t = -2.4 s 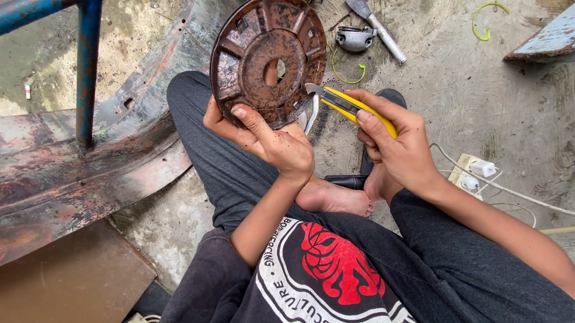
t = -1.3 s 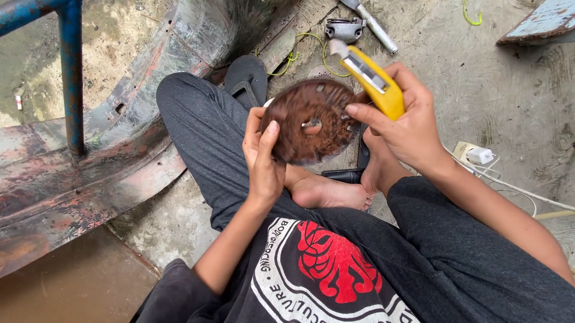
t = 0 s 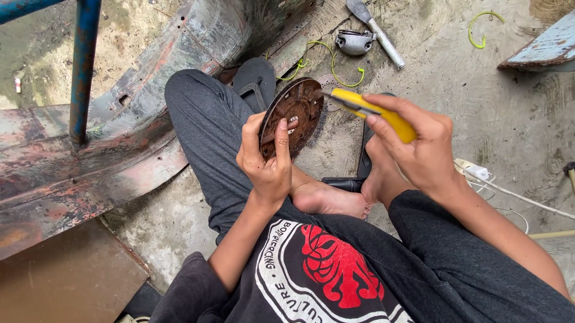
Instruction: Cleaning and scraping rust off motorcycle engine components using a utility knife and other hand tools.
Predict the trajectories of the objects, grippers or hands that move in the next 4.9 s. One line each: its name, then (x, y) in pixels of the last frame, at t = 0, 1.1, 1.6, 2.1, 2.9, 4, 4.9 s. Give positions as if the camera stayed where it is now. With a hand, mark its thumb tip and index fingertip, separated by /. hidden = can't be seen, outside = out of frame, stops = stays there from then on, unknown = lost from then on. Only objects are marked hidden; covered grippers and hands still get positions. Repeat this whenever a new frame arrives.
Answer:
rusty round metal plate: (293, 120) (296, 118) (300, 110) (299, 115) (308, 109) (311, 105) (315, 82)
yellow utility knife: (370, 111) (374, 113) (391, 103) (355, 143) (349, 143) (350, 141) (384, 114)
left hand: (285, 123)/(276, 116) (284, 118)/(273, 112) (285, 95)/(278, 89) (313, 103)/(321, 83) (320, 99)/(335, 82) (324, 95)/(329, 86) (314, 70)/(310, 45)
right hand: (371, 123)/(369, 98) (376, 126)/(372, 100) (390, 116)/(395, 89) (367, 152)/(349, 137) (360, 149)/(343, 136) (357, 145)/(346, 133) (382, 125)/(381, 102)

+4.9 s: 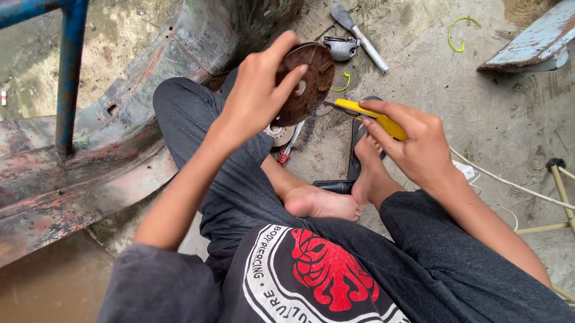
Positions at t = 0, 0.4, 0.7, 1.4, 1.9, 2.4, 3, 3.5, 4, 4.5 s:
rusty round metal plate: (301, 84) (285, 95) (281, 101) (284, 110) (279, 101) (276, 104) (273, 108) (276, 108) (275, 113) (276, 120)
yellow utility knife: (368, 116) (355, 109) (362, 110) (355, 128) (366, 115) (361, 118) (353, 117) (350, 119) (353, 119) (349, 127)
left hand: (300, 72)/(296, 48) (280, 83)/(273, 61) (274, 89)/(266, 71) (278, 97)/(272, 81) (270, 92)/(260, 78) (267, 93)/(258, 80) (260, 99)/(260, 92) (262, 98)/(262, 95) (262, 100)/(263, 93) (265, 109)/(266, 92)
right hand: (367, 127)/(366, 105) (361, 120)/(353, 101) (364, 122)/(360, 99) (358, 140)/(349, 121) (366, 127)/(361, 100) (362, 128)/(356, 107) (358, 124)/(349, 111) (355, 125)/(344, 113) (357, 125)/(347, 112) (355, 132)/(344, 120)

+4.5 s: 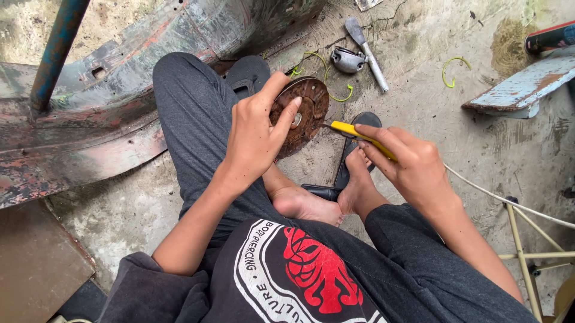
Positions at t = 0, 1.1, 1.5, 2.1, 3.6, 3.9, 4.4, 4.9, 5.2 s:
rusty round metal plate: (298, 116) (291, 106) (298, 105) (295, 102) (297, 90) (297, 89) (296, 93) stops
yellow utility knife: (362, 137) (375, 123) (376, 122) (374, 122) (367, 126) (365, 129) (359, 135) (358, 138) (353, 139)
left hand: (289, 102)/(294, 85) (274, 108)/(268, 109) (280, 114)/(273, 116) (278, 110)/(272, 113) (283, 82)/(282, 78) (281, 84)/(279, 77) (282, 87)/(280, 83) stops
right hand: (366, 143)/(359, 130) (377, 130)/(375, 112) (376, 129)/(378, 111) (375, 131)/(378, 111) (368, 132)/(365, 115) (366, 135)/(361, 118) (361, 140)/(357, 124) (358, 142)/(354, 126) (354, 144)/(348, 128)

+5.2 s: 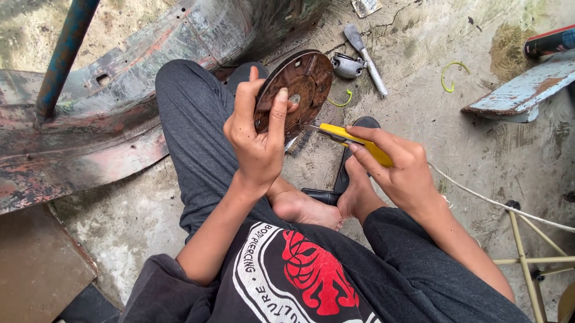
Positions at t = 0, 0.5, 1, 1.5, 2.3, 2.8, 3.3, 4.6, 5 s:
rusty round metal plate: (295, 98) (293, 96) (282, 100) (288, 96) (295, 102) (303, 100) (300, 128) (281, 108) (282, 107)
yellow utility knife: (354, 141) (355, 138) (356, 137) (362, 122) (351, 137) (364, 115) (350, 128) (351, 138) (356, 137)
left hand: (279, 91)/(278, 85) (276, 93)/(274, 88) (262, 103)/(257, 106) (267, 95)/(263, 90) (277, 107)/(271, 111) (273, 105)/(272, 110) (290, 122)/(280, 116) (277, 100)/(271, 83) (278, 101)/(271, 88)
right hand: (354, 146)/(348, 131) (356, 145)/(351, 129) (356, 143)/(352, 127) (366, 132)/(361, 116) (354, 143)/(350, 124) (355, 132)/(358, 127) (352, 140)/(345, 118) (353, 147)/(345, 127) (356, 149)/(348, 127)

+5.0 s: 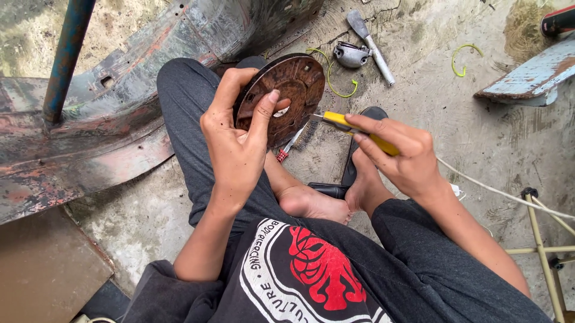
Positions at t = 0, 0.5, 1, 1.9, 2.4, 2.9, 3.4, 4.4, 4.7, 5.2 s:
rusty round metal plate: (280, 102) (287, 98) (289, 94) (285, 92) (290, 75) (350, 69) (372, 66) (382, 69) (397, 61) (399, 67)
yellow utility knife: (359, 129) (361, 132) (367, 122) (375, 137) (392, 130) (413, 137) (419, 127) (424, 131) (421, 134) (418, 138)
left hand: (276, 96)/(268, 83) (281, 93)/(274, 78) (280, 91)/(272, 74) (274, 83)/(269, 69) (266, 55)/(257, 47) (342, 53)/(335, 40) (365, 54)/(360, 41) (378, 60)/(374, 47) (391, 55)/(385, 40) (392, 68)/(391, 51)
right hand: (360, 141)/(351, 119) (360, 143)/(353, 118) (367, 132)/(363, 107) (371, 141)/(370, 117) (382, 135)/(397, 96) (412, 144)/(413, 120) (421, 139)/(421, 117) (423, 138)/(423, 122) (419, 146)/(430, 123) (416, 150)/(424, 127)

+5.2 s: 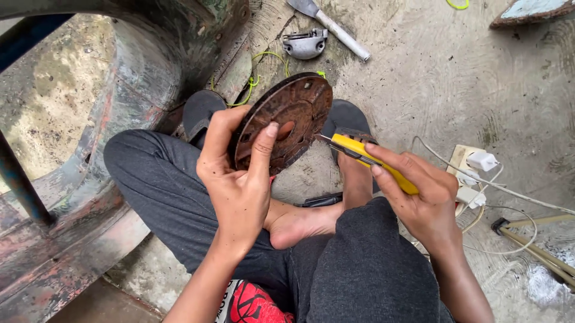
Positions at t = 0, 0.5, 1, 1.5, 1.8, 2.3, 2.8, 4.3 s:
rusty round metal plate: (282, 125) (278, 126) (278, 128) (281, 131) (271, 129) (265, 138) (194, 167) (175, 167)
yellow utility knife: (371, 159) (369, 161) (370, 157) (368, 156) (368, 156) (353, 174) (336, 186) (288, 174)
left hand: (274, 131)/(263, 114) (268, 130)/(257, 115) (260, 139)/(243, 132) (263, 151)/(239, 149) (251, 144)/(227, 136) (242, 138)/(233, 135) (174, 179)/(155, 176) (146, 191)/(134, 191)
right hand: (375, 172)/(374, 145) (373, 172)/(372, 147) (376, 170)/(375, 142) (374, 170)/(377, 143) (371, 172)/(375, 148) (358, 182)/(351, 167) (351, 204)/(334, 176) (319, 191)/(284, 171)

